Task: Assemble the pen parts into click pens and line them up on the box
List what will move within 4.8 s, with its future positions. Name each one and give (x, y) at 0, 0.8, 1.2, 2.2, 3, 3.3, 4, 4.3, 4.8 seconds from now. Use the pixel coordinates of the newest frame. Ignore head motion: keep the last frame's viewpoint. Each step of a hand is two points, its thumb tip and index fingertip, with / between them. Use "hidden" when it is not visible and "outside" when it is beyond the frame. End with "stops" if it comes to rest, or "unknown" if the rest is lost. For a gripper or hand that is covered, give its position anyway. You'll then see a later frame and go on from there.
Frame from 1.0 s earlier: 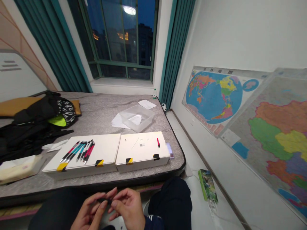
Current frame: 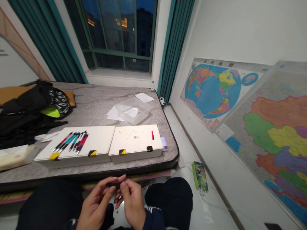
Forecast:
black pen grip section: (114, 185) (106, 201) (107, 200) (93, 204) (77, 196) (73, 193) (91, 192) (95, 188) (92, 194)
thin white ink refill: (129, 135) (129, 135) (129, 135) (129, 135) hidden hidden (101, 177) (104, 175) (99, 182)
left hand: (115, 189)/(116, 181) (105, 204)/(107, 194) (109, 201)/(111, 195) (91, 207)/(101, 198) unknown
right hand: (123, 182)/(118, 191) (111, 205)/(112, 203) (120, 195)/(111, 199) (105, 196)/(97, 204) (121, 141)/(121, 139) (116, 142)/(116, 143) (92, 177)/(95, 178) (94, 180)/(96, 179) (93, 183)/(96, 181)

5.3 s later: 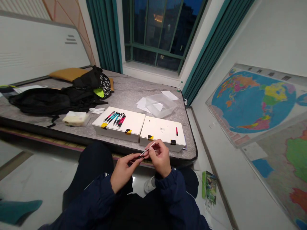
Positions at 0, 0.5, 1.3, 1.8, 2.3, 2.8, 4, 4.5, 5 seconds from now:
black pen grip section: (140, 157) (137, 158) (136, 158) (135, 155) (128, 154) (126, 155) hidden (135, 165) (133, 163)
thin white ink refill: (146, 151) (140, 152) (138, 152) (135, 148) (129, 145) (126, 148) hidden (139, 161) (136, 160)
red pen barrel: (177, 131) (177, 131) (177, 131) (177, 131) (177, 131) (177, 132) (146, 153) (145, 158) (143, 158)
left hand: (143, 159)/(145, 155) (138, 160)/(143, 155) (139, 159)/(142, 157) (136, 156)/(140, 156) (130, 152)/(130, 158) (133, 152)/(129, 161) (144, 159)/(144, 161) (145, 164)/(144, 167) (143, 165)/(142, 166)
right hand: (149, 147)/(150, 148) (142, 151)/(142, 151) (152, 146)/(152, 142) (162, 132)/(163, 130) (166, 130)/(165, 130) (176, 124)/(178, 123) (147, 152)/(148, 152) (149, 152)/(147, 150) (156, 144)/(154, 140)

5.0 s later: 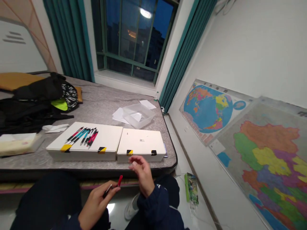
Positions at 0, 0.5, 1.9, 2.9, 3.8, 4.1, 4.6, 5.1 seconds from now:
black pen grip section: (107, 190) (103, 191) (103, 187) (91, 180) (98, 175) hidden hidden hidden
thin white ink refill: (111, 186) (105, 186) (107, 183) (95, 175) (105, 172) (104, 174) (104, 174) hidden
red pen barrel: (120, 181) (115, 181) (115, 176) (105, 169) (116, 172) (114, 174) (113, 175) (115, 174)
left hand: (120, 190)/(119, 190) (116, 190)/(115, 189) (113, 184)/(113, 187) (105, 174)/(107, 176) (108, 173)/(109, 171) (105, 176)/(104, 172) (102, 175)/(100, 173) (111, 178)/(111, 177)
right hand: (134, 160)/(133, 156) (148, 135)/(149, 134) (123, 153)/(121, 153) (116, 157)/(116, 156) (118, 175)/(117, 176) (116, 176)/(115, 178) (116, 177)/(115, 179) (114, 178)/(112, 181)

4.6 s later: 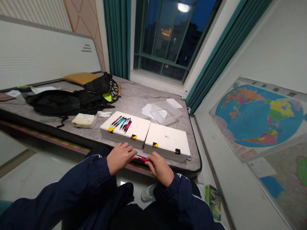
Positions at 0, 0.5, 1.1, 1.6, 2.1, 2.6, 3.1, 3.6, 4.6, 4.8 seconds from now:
red pen barrel: (144, 160) (146, 160) (146, 162) (147, 167) (147, 166) (147, 168) (146, 167) (147, 170) (149, 163) (149, 165)
left hand: (136, 157)/(135, 155) (142, 162)/(142, 161) (140, 161)/(140, 164) (142, 165)/(147, 164) (143, 164)/(147, 163) (143, 166)/(146, 165) (143, 167)/(146, 166) (139, 164)/(141, 169) (139, 158)/(146, 161) (142, 160)/(145, 162)
right hand: (147, 162)/(146, 164) (145, 163)/(143, 164) (157, 163)/(156, 162) (149, 172)/(150, 175) (151, 165)/(151, 173) (153, 165)/(150, 176) (151, 164)/(151, 172) (146, 174)/(148, 172) (152, 168)/(153, 170) (153, 166)/(151, 174)

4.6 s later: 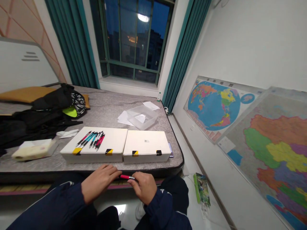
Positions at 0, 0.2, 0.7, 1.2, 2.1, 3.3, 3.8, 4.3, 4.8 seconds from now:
red pen barrel: (126, 177) (126, 179) (127, 180) (129, 179) (131, 179) (133, 175) (131, 177) (130, 176) (130, 180)
left hand: (113, 175)/(122, 175) (117, 176)/(121, 177) (119, 179)/(121, 182) (122, 181)/(130, 176) (134, 182)/(136, 177) (130, 181)/(135, 174) (129, 181)/(134, 176) (128, 180)/(134, 176) (127, 184)/(132, 179)
right hand: (129, 181)/(132, 182) (130, 178)/(130, 187) (130, 181)/(131, 189) (129, 191)/(131, 183) (137, 179)/(137, 163) (140, 175)/(138, 176) (138, 178)/(135, 178) (139, 176)/(135, 175) (137, 176)/(138, 186)

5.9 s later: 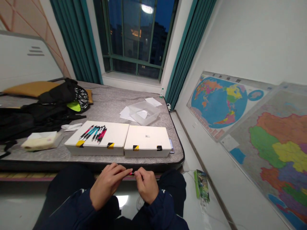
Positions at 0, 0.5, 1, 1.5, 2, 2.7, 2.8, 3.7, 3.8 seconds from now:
black pen grip section: hidden hidden hidden (113, 132) (108, 128) stops
red pen barrel: (131, 173) (129, 176) (124, 181) (118, 135) (109, 135) stops
red and black click pen: (87, 132) (87, 132) (87, 132) (87, 132) (87, 132) (87, 125) (91, 127) (116, 194) (117, 196)
left hand: (124, 174)/(133, 170) (129, 177)/(131, 181) (121, 183)/(125, 184) (89, 174)/(94, 171) (84, 159)/(89, 160) (88, 125)/(87, 125) (90, 128)/(91, 128) (118, 198)/(121, 197) (118, 201)/(119, 203)
right hand: (136, 171)/(136, 180) (137, 174)/(135, 184) (123, 185)/(122, 181) (117, 137)/(116, 135) (104, 141)/(106, 135) (123, 148)/(122, 150) (123, 148)/(122, 151) (126, 187)/(128, 195) (127, 189)/(128, 197)

